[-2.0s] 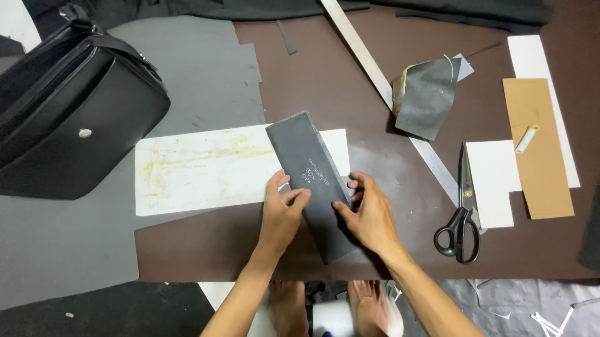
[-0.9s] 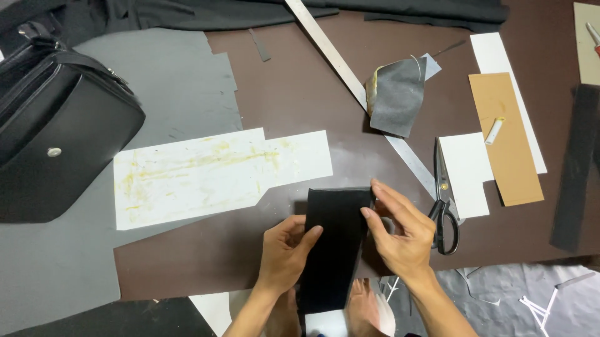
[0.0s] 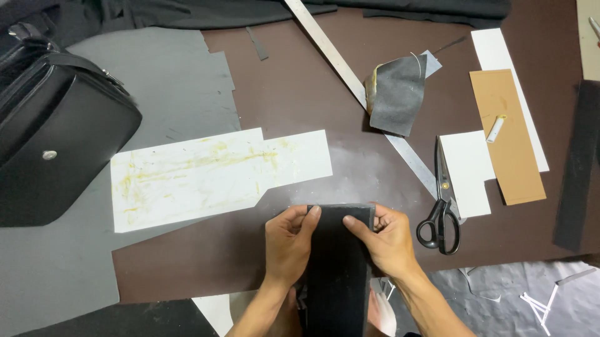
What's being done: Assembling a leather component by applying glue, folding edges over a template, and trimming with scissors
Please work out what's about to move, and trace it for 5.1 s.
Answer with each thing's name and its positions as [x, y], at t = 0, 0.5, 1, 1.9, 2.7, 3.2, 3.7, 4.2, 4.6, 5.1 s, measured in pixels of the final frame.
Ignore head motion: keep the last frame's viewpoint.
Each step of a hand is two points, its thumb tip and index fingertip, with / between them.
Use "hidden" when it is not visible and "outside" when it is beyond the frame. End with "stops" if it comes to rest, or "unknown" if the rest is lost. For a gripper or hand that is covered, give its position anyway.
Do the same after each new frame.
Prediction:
black rectangular leather panel: [337, 270] [321, 215] [320, 211] [320, 215] [320, 223] [324, 213] [333, 193] [331, 192] stops
left hand: [318, 209]/[322, 222] [312, 220]/[287, 179] [314, 272]/[292, 230] [316, 267]/[290, 229] [356, 243]/[325, 199] [354, 270]/[342, 222] [367, 260]/[348, 211] [306, 250]/[278, 223] [325, 223]/[306, 182] [275, 213]/[247, 189]
right hand: [345, 218]/[351, 226] [367, 214]/[387, 188] [309, 255]/[306, 219] [351, 213]/[371, 184] [356, 242]/[361, 209] [351, 252]/[345, 220] [365, 232]/[364, 207] [399, 218]/[401, 202] [310, 217]/[311, 181] [384, 191]/[410, 165]

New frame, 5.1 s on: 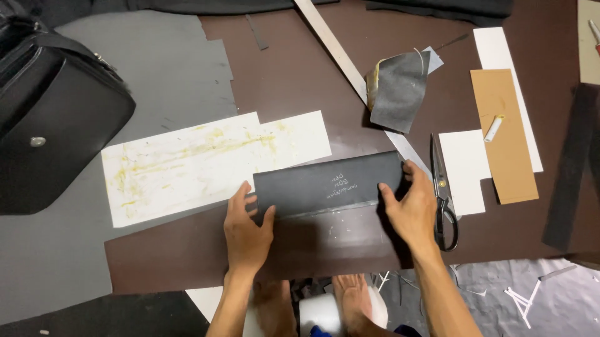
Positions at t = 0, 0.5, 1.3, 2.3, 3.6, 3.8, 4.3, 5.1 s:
black rectangular leather panel: [330, 185] [339, 203] [338, 214] [317, 193] [309, 202] [311, 205] [306, 200] [268, 185]
left hand: [273, 208]/[245, 184] [253, 195]/[254, 193] [265, 211]/[254, 190] [326, 222]/[319, 200] [287, 181]/[287, 184] [251, 172]/[234, 150] [224, 187]/[213, 168] [290, 201]/[265, 170]
right hand: [382, 189]/[408, 164] [421, 186]/[420, 183] [424, 202]/[429, 191] [364, 214]/[353, 200] [348, 239]/[367, 250] [367, 239]/[375, 245] [392, 223]/[396, 217] [360, 222]/[369, 201]

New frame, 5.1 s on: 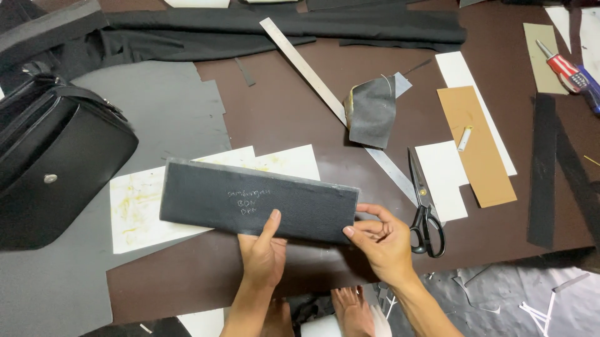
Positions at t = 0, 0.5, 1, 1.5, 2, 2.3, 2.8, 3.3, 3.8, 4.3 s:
black rectangular leather panel: [259, 201] [246, 166] [268, 192] [268, 241] [262, 265] [263, 261] stops
black-handled scissors: [422, 202] [419, 201] [424, 208] [402, 251] [384, 269] [385, 268] [382, 265] stops
left hand: [278, 213]/[255, 187] [250, 184]/[249, 168] [258, 195]/[258, 170] [267, 223]/[250, 233] [268, 247]/[272, 229] [270, 243]/[257, 244] [273, 244]/[267, 246] [274, 242]/[266, 245] [275, 241]/[270, 240] [275, 241]/[277, 233]
right hand: [347, 230]/[354, 210] [416, 239]/[431, 224] [434, 232]/[426, 231] [419, 281]/[392, 282] [397, 310]/[391, 299] [397, 311]/[397, 302] [389, 306]/[396, 298] [391, 305]/[402, 295] [388, 302]/[399, 296] [380, 293]/[408, 294]

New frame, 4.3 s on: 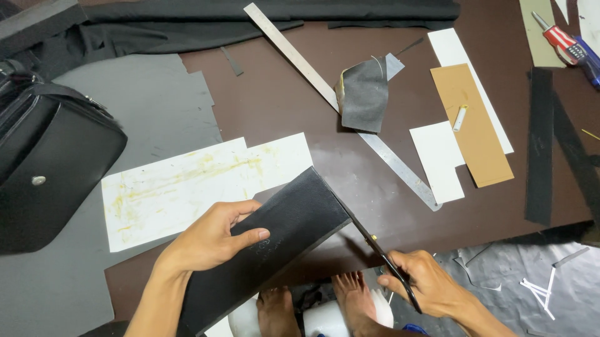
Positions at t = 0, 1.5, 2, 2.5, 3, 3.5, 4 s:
black rectangular leather panel: [262, 252] [275, 263] [272, 259] [271, 250] [282, 260] [291, 226] [292, 198]
black-handled scissors: [377, 247] [370, 243] [385, 230] [400, 199] [394, 192] stops
left hand: [269, 232]/[271, 224] [284, 245]/[286, 243] [281, 243]/[274, 245] [276, 238]/[271, 242] [292, 250]/[285, 252] [226, 224]/[227, 205] [211, 206]/[187, 188]
right hand: [378, 278]/[406, 278] [368, 274]/[389, 278] [378, 256]/[393, 270] [402, 234]/[424, 218] [356, 226]/[348, 209] [382, 201]/[381, 199] [378, 205]/[382, 191]

